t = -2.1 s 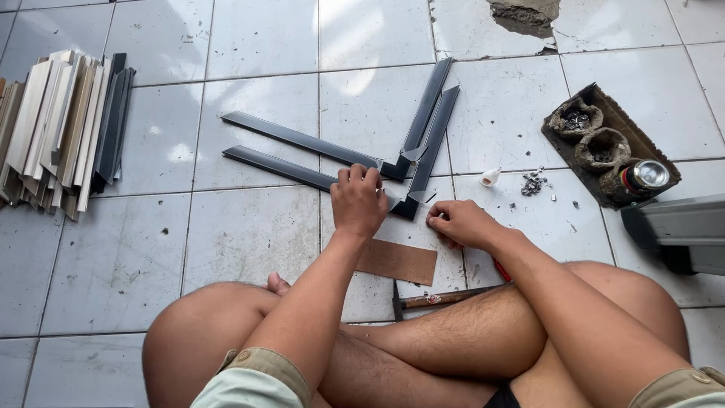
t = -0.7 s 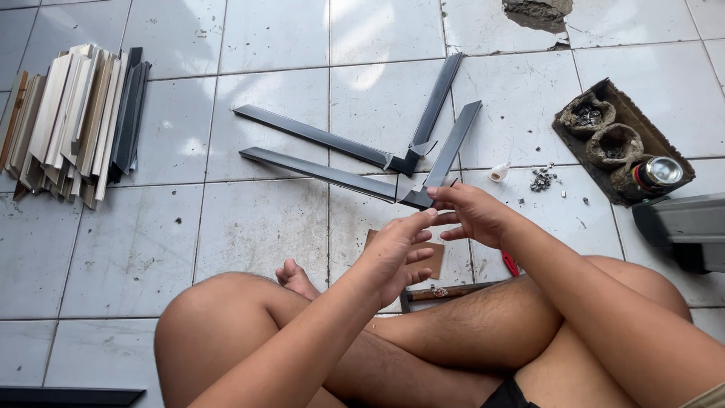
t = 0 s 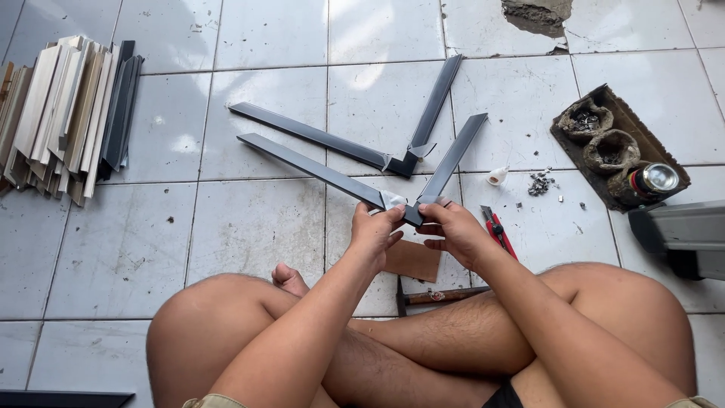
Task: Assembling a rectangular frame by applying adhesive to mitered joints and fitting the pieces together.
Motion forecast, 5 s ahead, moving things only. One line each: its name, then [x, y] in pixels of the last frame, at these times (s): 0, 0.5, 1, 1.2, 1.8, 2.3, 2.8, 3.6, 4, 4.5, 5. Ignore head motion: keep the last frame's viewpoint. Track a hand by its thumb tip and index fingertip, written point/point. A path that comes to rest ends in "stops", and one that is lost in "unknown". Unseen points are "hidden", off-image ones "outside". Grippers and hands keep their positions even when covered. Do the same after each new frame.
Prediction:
dark grey L-shaped frame half: [351, 186] [353, 128] [372, 122] [355, 119] [353, 120] [354, 120] [354, 121] [355, 120] [361, 123] [371, 129] [386, 142]
small white glue bottle: [497, 176] [497, 176] [497, 176] [497, 176] [497, 176] [497, 176] [497, 176] [497, 177] [497, 178] [434, 201] [427, 213]
left hand: [402, 210]/[377, 205] [398, 202]/[369, 173] [398, 214]/[404, 156] [403, 223]/[402, 176] [402, 214]/[398, 189] [395, 219]/[394, 187] [398, 220]/[393, 184] [391, 216]/[390, 186] [392, 216]/[392, 186] [390, 214]/[394, 189] [390, 217]/[398, 194]
right hand: [422, 208]/[420, 208] [411, 213]/[420, 206] [404, 214]/[408, 187] [404, 219]/[407, 194] [408, 216]/[406, 191] [400, 222]/[399, 193] [403, 222]/[401, 192] [485, 171]/[485, 142] [490, 190]/[503, 166] [422, 210]/[421, 204] [424, 227]/[419, 218]

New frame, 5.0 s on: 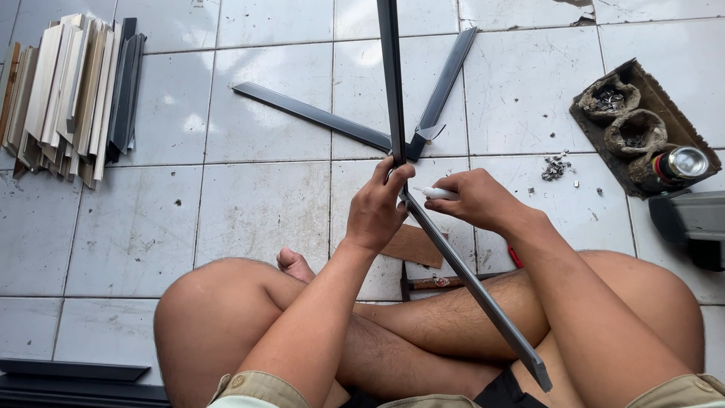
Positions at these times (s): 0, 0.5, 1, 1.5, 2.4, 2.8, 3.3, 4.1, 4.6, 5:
small white glue bottle: [438, 194] [436, 194] [436, 194] [436, 193] [451, 185] [444, 185] stops
right hand: [435, 208]/[430, 199] [429, 208]/[429, 199] [430, 208]/[428, 199] [430, 208]/[427, 200] [444, 198]/[442, 186] [438, 198]/[435, 186] stops

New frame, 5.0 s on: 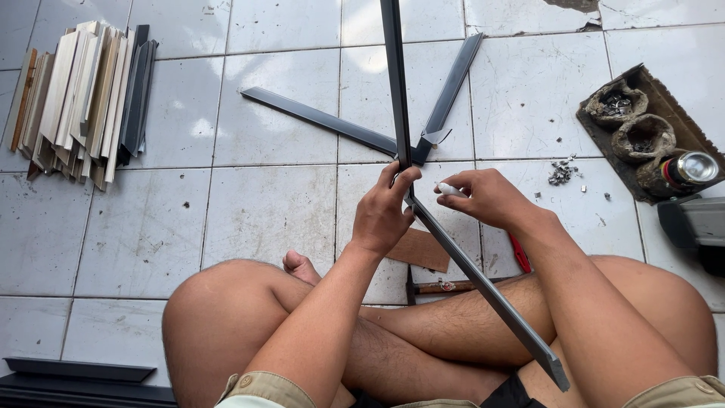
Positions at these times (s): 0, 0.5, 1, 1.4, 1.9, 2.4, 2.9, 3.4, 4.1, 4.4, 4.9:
dark grey L-shaped frame half: [402, 121] [388, 122] [356, 140] [355, 139] [355, 140] [355, 140] [354, 140] [356, 146] [347, 145] [348, 145] [360, 148]
small white glue bottle: [450, 189] [449, 189] [448, 192] [449, 195] [450, 194] [450, 193] [453, 192] [476, 176] [511, 162] stops
left hand: [407, 206]/[415, 175] [408, 202]/[410, 175] [404, 200]/[408, 183] [398, 198]/[410, 183] [402, 199]/[410, 184] [400, 199]/[410, 183] [402, 199]/[410, 183] [400, 200]/[406, 183] [391, 190]/[401, 175] [405, 205]/[393, 183] [383, 160]/[382, 169]
right hand: [444, 203]/[440, 189] [446, 204]/[442, 188] [440, 202]/[437, 193] [438, 203]/[437, 197] [439, 203]/[438, 197] [440, 201]/[437, 197] [441, 202]/[440, 197] [458, 173]/[459, 175] [524, 182]/[536, 147] [414, 219]/[405, 197] [462, 152]/[443, 158]

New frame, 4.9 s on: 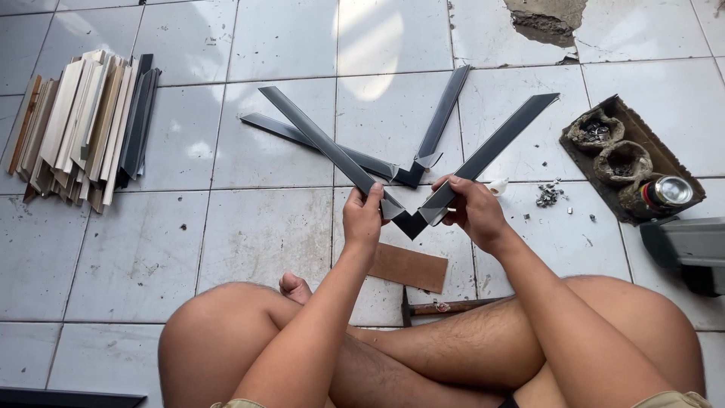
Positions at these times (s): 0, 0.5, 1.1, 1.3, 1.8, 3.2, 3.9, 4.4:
dark grey L-shaped frame half: [356, 175] [350, 178] [350, 181] [352, 181] [386, 142] [372, 186] [452, 144] [455, 104]
dark grey L-shaped frame half: [361, 159] [361, 159] [361, 159] [361, 159] [361, 159] [361, 159] [298, 164] [289, 138]
brown rectangular sandpaper piece: [408, 266] [408, 266] [408, 266] [408, 266] [431, 259] [407, 265] stops
left hand: [377, 186]/[377, 193] [374, 182]/[372, 189] [376, 187]/[374, 189] [377, 186]/[375, 188] [410, 239]/[402, 229] [381, 180]/[380, 177] [386, 217]/[401, 178] [355, 212]/[375, 202]
right hand: [453, 179]/[434, 184] [449, 173]/[419, 190] [450, 174]/[418, 190] [440, 179]/[419, 190] [475, 160]/[447, 169] [484, 170]/[454, 192] [423, 208]/[407, 228] [440, 202]/[449, 188]

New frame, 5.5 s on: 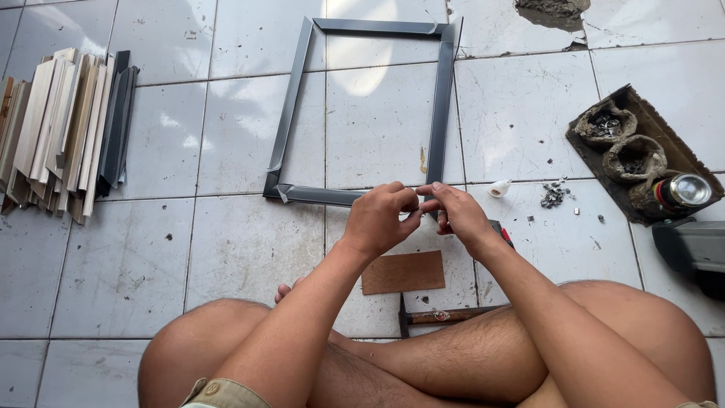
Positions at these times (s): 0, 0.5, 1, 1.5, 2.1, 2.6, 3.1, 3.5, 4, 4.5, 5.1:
dark grey L-shaped frame half: [442, 100] [443, 99] [441, 101] [439, 100] [430, 101] [432, 103] [435, 103] [425, 92] [435, 88] stops
dark grey L-shaped frame half: [282, 134] [281, 133] [268, 127] [263, 129] [263, 129] [263, 129] [263, 129] [263, 129] [263, 129] [263, 129] [257, 125]
left hand: [416, 211]/[410, 211] [383, 194]/[379, 181] [373, 207]/[386, 191] [402, 192]/[393, 177] [403, 204]/[402, 194] [408, 218]/[412, 198] [395, 218]/[416, 201] [399, 218]/[416, 186] [415, 235]/[424, 231] [421, 244]/[407, 205] [386, 221]/[382, 190]
right hand: [436, 185]/[422, 188] [415, 214]/[410, 197] [433, 205]/[434, 215] [427, 203]/[440, 217] [425, 205]/[425, 196] [425, 194]/[428, 192] [415, 199]/[432, 215] [427, 211]/[429, 214] [446, 184]/[445, 185] stops

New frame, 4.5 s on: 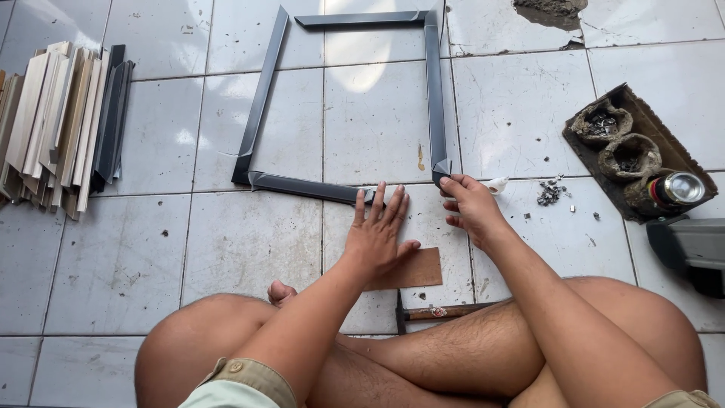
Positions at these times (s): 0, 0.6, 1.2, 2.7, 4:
dark grey L-shaped frame half: [435, 82] [433, 83] [435, 97] [442, 100] [443, 101]
dark grey L-shaped frame half: [255, 118] [255, 117] [275, 125] [285, 124] [285, 125]
left hand: [417, 240]/[404, 201] [382, 217]/[379, 186] [381, 198]/[384, 184] [401, 224]/[402, 207] [401, 223]/[412, 199]
right hand: [444, 180]/[442, 182] [442, 181]/[442, 186] [432, 196]/[435, 204] [427, 212]/[425, 220] [426, 209]/[435, 189]

